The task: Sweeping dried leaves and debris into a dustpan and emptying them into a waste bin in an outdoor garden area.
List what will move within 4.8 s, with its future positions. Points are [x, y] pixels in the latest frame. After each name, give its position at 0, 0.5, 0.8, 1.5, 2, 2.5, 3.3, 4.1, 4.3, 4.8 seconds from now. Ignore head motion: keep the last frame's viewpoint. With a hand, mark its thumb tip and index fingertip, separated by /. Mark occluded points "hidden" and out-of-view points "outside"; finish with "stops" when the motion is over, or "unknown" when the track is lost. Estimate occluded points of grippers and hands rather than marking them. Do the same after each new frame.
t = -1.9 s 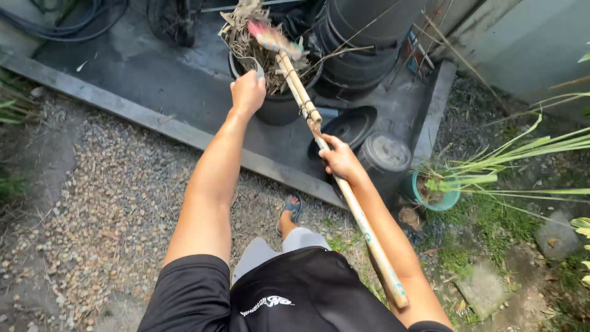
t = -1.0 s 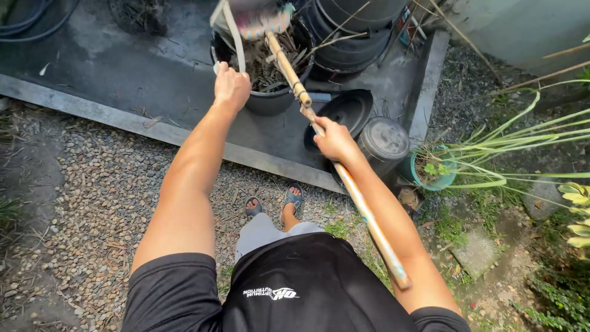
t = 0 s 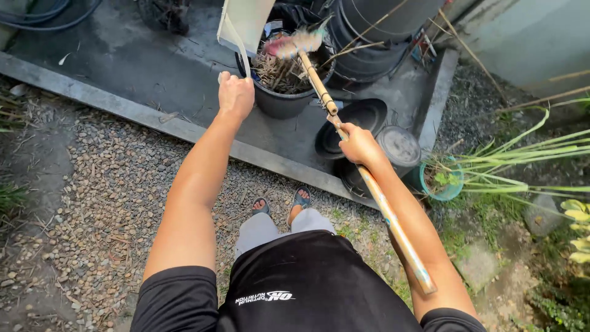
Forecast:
wooden-handled broom with multicolored bristles: [332, 113] [335, 137] [303, 165] outside outside outside outside outside outside outside
long-handled metal dustpan: [243, 24] [211, 65] [182, 182] outside outside outside outside outside outside outside
left hand: [246, 87]/[246, 90] [232, 111]/[227, 114] [212, 202]/[208, 204] outside outside outside outside outside outside outside
right hand: [342, 143]/[341, 124] [341, 158]/[339, 146] [323, 183]/[313, 169] outside outside outside outside outside outside outside

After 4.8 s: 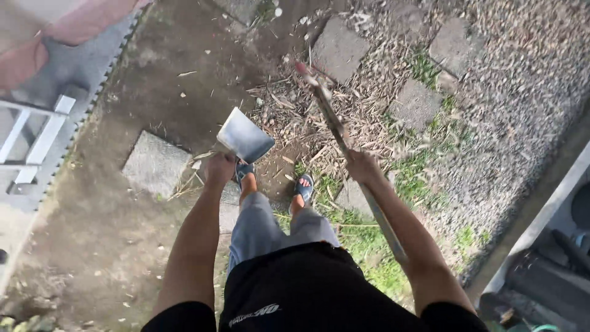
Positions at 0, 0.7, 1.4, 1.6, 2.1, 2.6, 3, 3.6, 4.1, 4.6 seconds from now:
wooden-handled broom with multicolored bristles: [339, 134] [307, 139] [306, 149] [270, 131] [284, 142] [296, 155] [338, 164] [369, 144] [380, 91] [393, 101]
long-handled metal dustpan: [244, 136] [222, 118] [228, 127] [220, 134] [203, 148] [211, 141] [224, 126] [295, 64] [318, 40] [331, 38]
left hand: [233, 152]/[225, 158] [207, 137]/[203, 138] [208, 146]/[203, 146] [202, 155]/[197, 158] [191, 162]/[188, 165] [193, 156]/[188, 157] [210, 138]/[204, 135] [274, 76]/[267, 74] [294, 47]/[287, 46] [309, 39]/[304, 36]
right hand: [350, 165]/[345, 157] [313, 176]/[314, 165] [322, 183]/[326, 175] [278, 156]/[277, 147] [294, 173]/[294, 165] [303, 182]/[304, 178] [337, 193]/[337, 188] [368, 173]/[366, 167] [377, 108]/[372, 112] [382, 120]/[382, 120]

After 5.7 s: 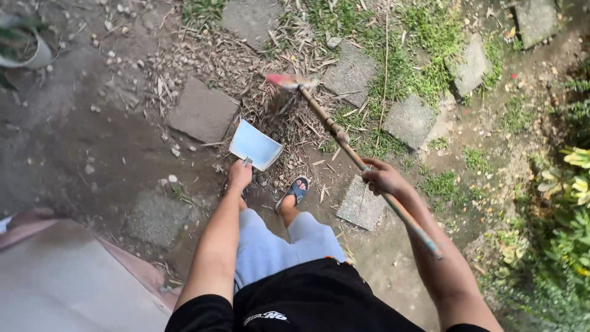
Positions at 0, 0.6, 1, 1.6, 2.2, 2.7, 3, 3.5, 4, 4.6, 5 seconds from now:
wooden-handled broom with multicolored bristles: [339, 136] [299, 147] [324, 151] [268, 183] [294, 159] [276, 193] [316, 193] [407, 122] outside outside outside
long-handled metal dustpan: [254, 146] [256, 130] [254, 132] [245, 141] [246, 142] [250, 144] [274, 128] [348, 34] outside outside outside
left hand: [250, 162]/[246, 164] [247, 150]/[244, 151] [245, 149]/[241, 150] [248, 149]/[246, 153] [244, 152]/[242, 159] [257, 154]/[257, 159] [280, 138]/[281, 144] [345, 52]/[341, 65] outside outside outside
right hand: [362, 174]/[359, 160] [301, 176]/[303, 167] [323, 184]/[326, 175] [269, 221]/[275, 210] [293, 183]/[294, 178] [281, 235]/[286, 220] [326, 243]/[329, 224] [416, 180]/[418, 158] [480, 17]/[477, 2] outside outside

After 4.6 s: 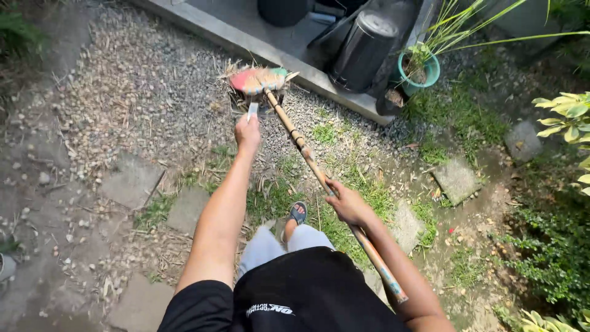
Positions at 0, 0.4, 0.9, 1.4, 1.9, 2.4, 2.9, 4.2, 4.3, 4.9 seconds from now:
wooden-handled broom with multicolored bristles: [308, 155] [318, 42] outside outside outside outside outside [238, 88] [243, 116] [293, 251]
long-handled metal dustpan: [256, 100] outside outside outside outside outside outside [264, 210] [281, 230] [351, 273]
left hand: [254, 111]/[256, 116] outside/[263, 3] outside outside outside outside outside [280, 191]/[282, 196] [299, 212]/[301, 215] [377, 268]/[373, 259]
right hand: [326, 198]/[326, 180] [337, 90]/[337, 75] outside outside outside outside outside [267, 61]/[255, 69] [269, 85]/[258, 93] [290, 213]/[288, 217]

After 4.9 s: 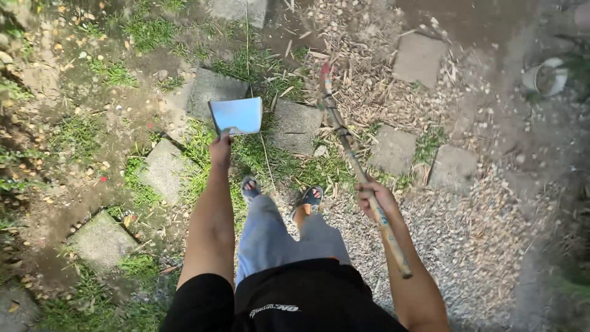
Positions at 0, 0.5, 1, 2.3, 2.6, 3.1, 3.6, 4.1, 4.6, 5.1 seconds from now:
wooden-handled broom with multicolored bristles: [347, 144] [287, 102] [265, 92] outside [312, 36] [320, 19] outside outside outside outside
long-handled metal dustpan: [236, 116] [209, 104] stops
left hand: [227, 133]/[231, 141] [205, 125]/[199, 124] [220, 118]/[200, 101] [365, 43]/[353, 45] [336, 68]/[328, 64] [342, 61]/[332, 57] [347, 7]/[341, 4] outside outside outside
right hand: [363, 186]/[356, 179] [309, 147]/[304, 137] [279, 124]/[277, 120] [374, 23]/[395, 9] [359, 30]/[363, 37] [361, 1]/[366, 9] outside outside outside outside

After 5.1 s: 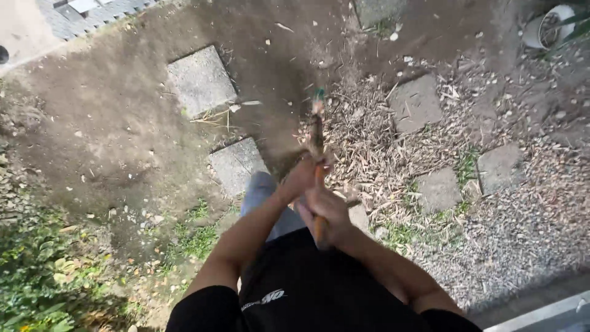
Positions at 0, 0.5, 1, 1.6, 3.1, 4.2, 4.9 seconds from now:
wooden-handled broom with multicolored bristles: [317, 149] [297, 125] [271, 118] [328, 125] [398, 87] [451, 63] [446, 138]
left hand: [326, 169]/[323, 159] [302, 153]/[302, 143] [280, 147]/[287, 141] [322, 151]/[322, 149] [379, 117]/[374, 115] [412, 100]/[406, 95] [414, 157]/[409, 153]
right hand: [298, 203]/[307, 208] [275, 162]/[275, 163] [265, 147]/[262, 146] [301, 136]/[303, 144] [390, 86]/[386, 89] [455, 58]/[452, 60] [452, 144]/[450, 149]

